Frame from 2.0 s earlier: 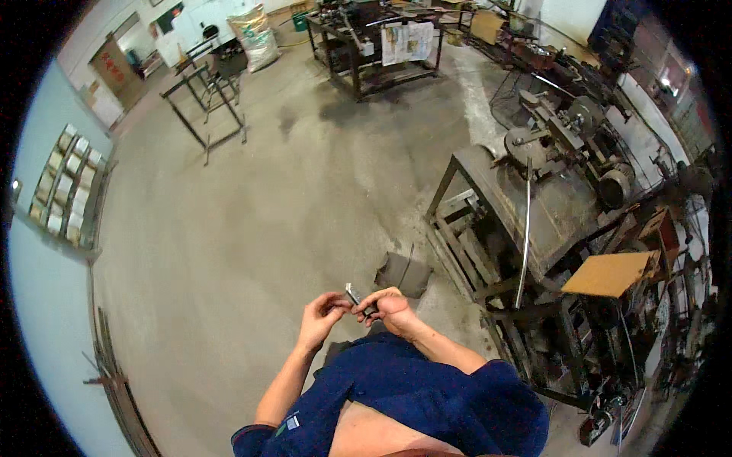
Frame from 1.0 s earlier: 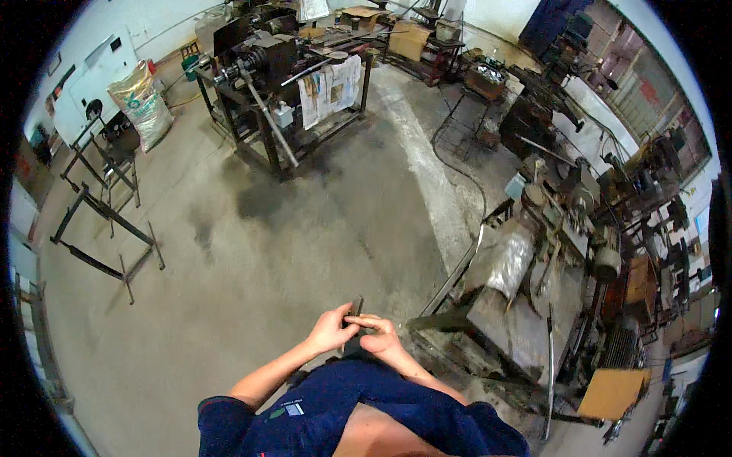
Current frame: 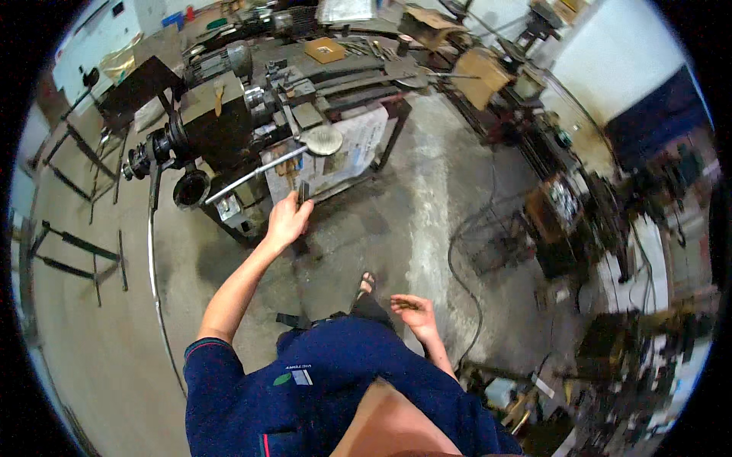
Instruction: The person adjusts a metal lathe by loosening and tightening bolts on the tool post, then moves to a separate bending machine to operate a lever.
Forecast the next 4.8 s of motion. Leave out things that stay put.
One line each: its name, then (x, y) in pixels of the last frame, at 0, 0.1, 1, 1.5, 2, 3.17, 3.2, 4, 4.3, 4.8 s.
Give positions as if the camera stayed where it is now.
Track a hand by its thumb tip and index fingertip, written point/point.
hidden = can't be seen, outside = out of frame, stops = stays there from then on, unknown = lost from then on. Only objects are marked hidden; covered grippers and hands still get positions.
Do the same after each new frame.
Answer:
short gray metal bar: (303, 193) (311, 172) (319, 142) stops
long silver ring wrench: hidden hidden (372, 40) (369, 46) (366, 33) (320, 78) (322, 79) (320, 88) (320, 90) (313, 82)
left hand: (307, 203)/(296, 209) (313, 182)/(300, 186) (322, 158)/(311, 163) (324, 153)/(315, 162) (293, 163)/(277, 158) (266, 169)/(259, 172) (267, 169)/(260, 171) (260, 172)/(256, 179) stops
right hand: (398, 310)/(392, 296) (409, 269)/(401, 256) (385, 64)/(382, 61) (368, 57)/(370, 61) (368, 27)/(359, 26) (354, 92)/(354, 92) (353, 93)/(353, 93) (356, 108)/(357, 108) (353, 105)/(354, 104) (352, 81)/(351, 77)

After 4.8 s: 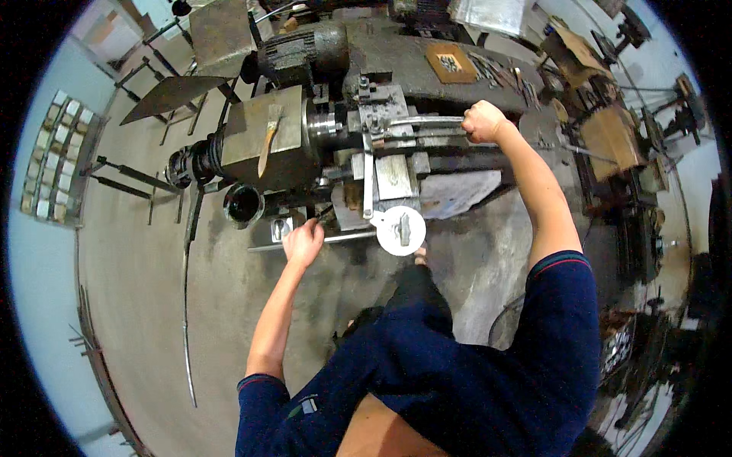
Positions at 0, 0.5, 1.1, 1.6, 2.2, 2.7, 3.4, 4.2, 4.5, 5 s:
long silver ring wrench: (426, 120) (394, 98) (522, 88) (511, 83) stops
tool clamp with bolt: (372, 126) (372, 126) (376, 124) (373, 127) (370, 136) stops
left hand: (319, 226)/(315, 221) (309, 240)/(307, 234) (371, 141)/(359, 122) (376, 130)/(362, 144) (369, 150)/(355, 142) (370, 147)/(356, 144) (376, 156)/(352, 149) (381, 156)/(355, 148) (383, 152)/(357, 147) (380, 147)/(363, 155)
right hand: (478, 137)/(478, 130) (427, 80)/(426, 73) (520, 102)/(526, 101) (473, 114)/(460, 102) (422, 157)/(414, 146) (469, 119)/(460, 100) (491, 91)/(493, 81) (398, 153)/(380, 143) (396, 154)/(380, 144) (397, 146)/(381, 135)

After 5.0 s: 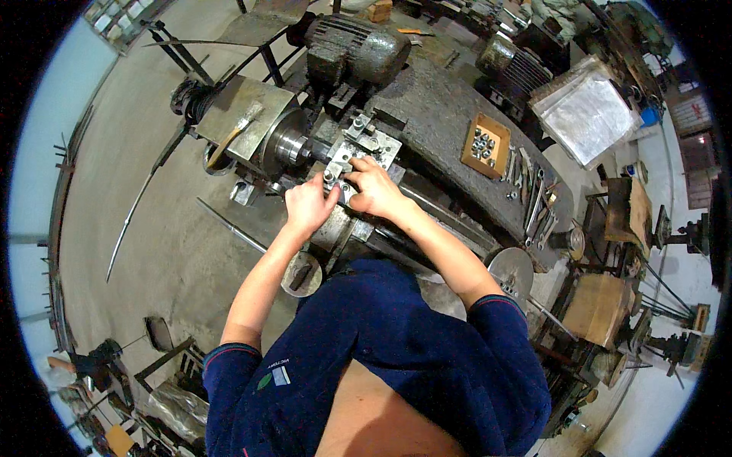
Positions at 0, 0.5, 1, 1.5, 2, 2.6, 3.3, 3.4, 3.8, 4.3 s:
tool clamp with bolt: (329, 177) (327, 181) (317, 180) (321, 178) (316, 173) (309, 176) (303, 176) (301, 174) (296, 179) (297, 178)
left hand: (338, 188)/(321, 185) (335, 187)/(317, 189) (318, 194)/(302, 176) (325, 196)/(317, 166) (318, 193)/(324, 157) (311, 191)/(317, 159) (306, 191)/(311, 161) stops
right hand: (355, 197)/(348, 176) (460, 202)/(463, 179) (510, 204)/(516, 194) (512, 207)/(519, 196) (506, 210)/(513, 200) (510, 228)/(516, 217) (517, 205)/(519, 200) (520, 207)/(523, 201) (530, 217)/(534, 209) (528, 224)/(535, 216)

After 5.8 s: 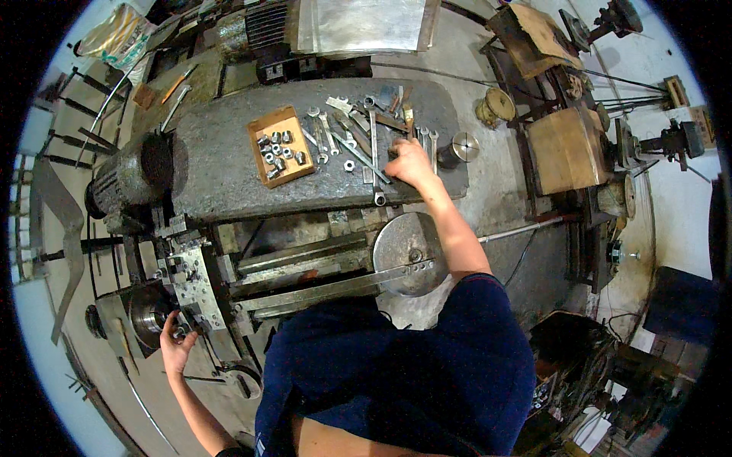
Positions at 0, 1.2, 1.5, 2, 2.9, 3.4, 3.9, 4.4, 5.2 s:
tool clamp with bolt: (180, 330) (182, 331) (186, 337) (189, 329) (194, 312) (198, 304) stops
small flat metal shim: hidden hidden (384, 110) (404, 114) (190, 296) hidden hidden hidden hidden
left hand: (193, 336)/(177, 312) (194, 337)/(177, 313) (196, 342)/(177, 320) (202, 335)/(182, 311) (203, 324)/(182, 300) (189, 313)/(180, 294) (192, 308)/(187, 292) stops
right hand: (392, 167)/(392, 152) (398, 141)/(397, 129) (400, 135)/(395, 128) (414, 124)/(399, 113) (209, 305)/(200, 298) (227, 314)/(210, 306) (223, 307)/(204, 296) (223, 311)/(205, 301) (239, 335)/(220, 326)

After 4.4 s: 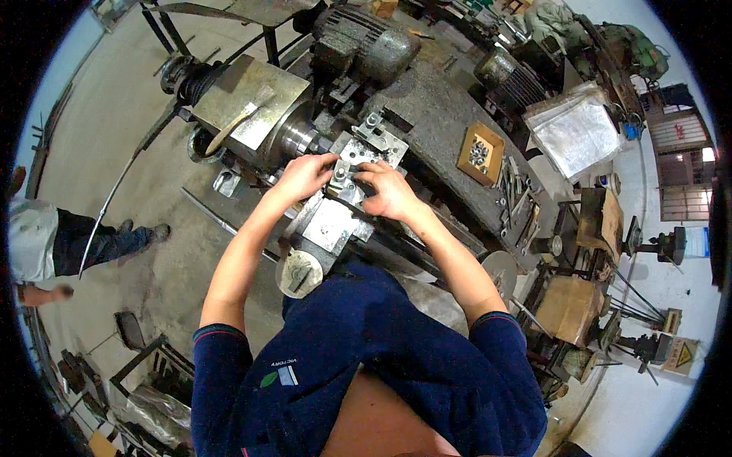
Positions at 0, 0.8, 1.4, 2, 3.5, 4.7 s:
left hand: (330, 173)/(337, 157) (329, 173)/(334, 159) (330, 174)/(333, 159) (329, 176)/(324, 164) (325, 179)/(325, 166) (331, 189)/(319, 175)
right hand: (369, 201)/(357, 178) (358, 230)/(348, 208) (331, 221)/(327, 192) (347, 222)/(334, 194) (342, 214)/(335, 193) (349, 207)/(340, 192)

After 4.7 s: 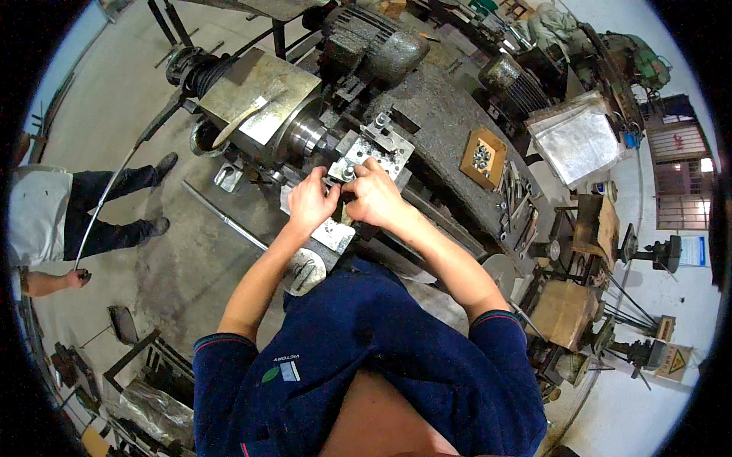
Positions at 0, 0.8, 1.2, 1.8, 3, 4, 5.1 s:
dark lathe cutting tool: hidden (356, 178) (358, 185) (356, 184) hidden (334, 197) (332, 188)
small flat metal shim: hidden hidden hidden hidden (344, 143) (344, 184) (359, 164)
left hand: (337, 187)/(325, 173) (333, 185)/(340, 165) (335, 187)/(340, 166) (336, 186)/(341, 166) (341, 188)/(346, 169) (324, 188)/(341, 198) (327, 171)/(332, 171)
right hand: (355, 207)/(346, 191) (358, 209)/(345, 190) (366, 222)/(359, 197) (364, 232)/(363, 204) (361, 139)/(350, 140) (366, 190)/(343, 181) (372, 176)/(361, 162)

